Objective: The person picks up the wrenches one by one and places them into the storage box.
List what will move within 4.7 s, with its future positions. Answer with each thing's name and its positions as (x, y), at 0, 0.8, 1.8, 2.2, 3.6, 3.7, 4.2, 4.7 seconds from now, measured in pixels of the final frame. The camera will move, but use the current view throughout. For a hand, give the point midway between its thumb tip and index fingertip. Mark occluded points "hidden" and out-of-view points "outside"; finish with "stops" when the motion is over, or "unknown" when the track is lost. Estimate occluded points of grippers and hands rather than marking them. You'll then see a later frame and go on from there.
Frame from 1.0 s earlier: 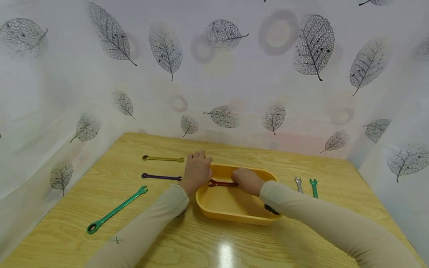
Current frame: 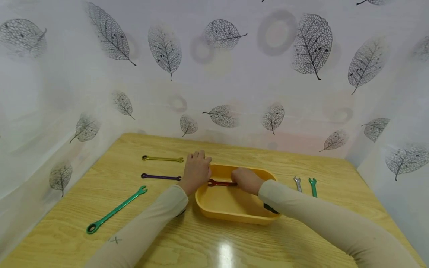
right hand: (236, 182) (238, 181) (236, 184) (240, 178) (291, 165) (298, 166) (318, 173) (325, 179)

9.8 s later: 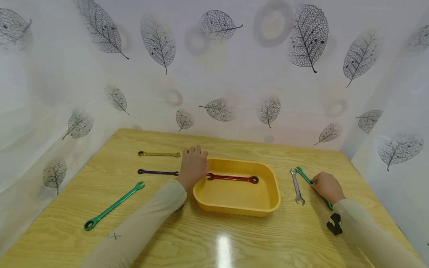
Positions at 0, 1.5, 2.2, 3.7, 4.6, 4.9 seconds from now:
green wrench: (314, 187) (320, 182) (318, 177) (284, 160) (243, 170) (237, 171)
right hand: (312, 186) (317, 182) (316, 178) (282, 163) (240, 172) (234, 173)

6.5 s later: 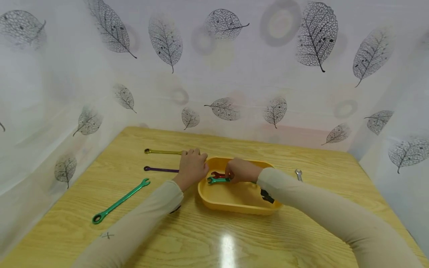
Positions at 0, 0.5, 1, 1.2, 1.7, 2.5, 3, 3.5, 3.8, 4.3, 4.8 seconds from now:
right hand: (227, 182) (229, 184) (228, 184) (228, 184) (228, 184) (233, 176) (248, 164) (275, 159) (288, 157) (295, 162) (300, 170)

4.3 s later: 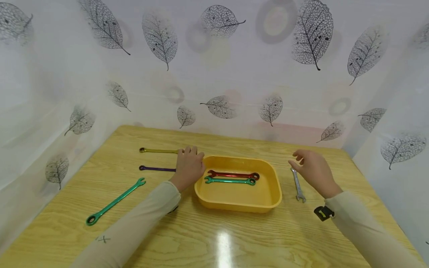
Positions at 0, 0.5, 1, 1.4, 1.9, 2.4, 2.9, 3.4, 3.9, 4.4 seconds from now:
right hand: (291, 160) (296, 168) (298, 177) (299, 182) (298, 184) (296, 183) stops

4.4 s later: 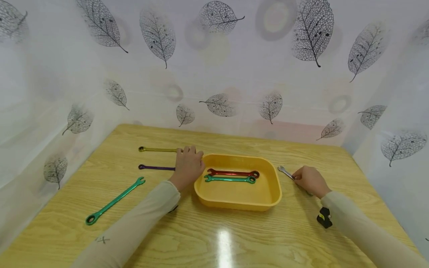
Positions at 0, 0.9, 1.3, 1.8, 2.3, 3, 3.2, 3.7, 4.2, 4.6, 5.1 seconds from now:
silver wrench: (295, 180) (295, 180) (296, 179) (300, 178) (306, 171) (296, 158) (286, 157) (263, 158) (240, 164) (230, 170) (226, 179)
right hand: (294, 180) (293, 180) (294, 180) (298, 180) (305, 172) (294, 159) (285, 159) (262, 160) (238, 166) (226, 172) (222, 180)

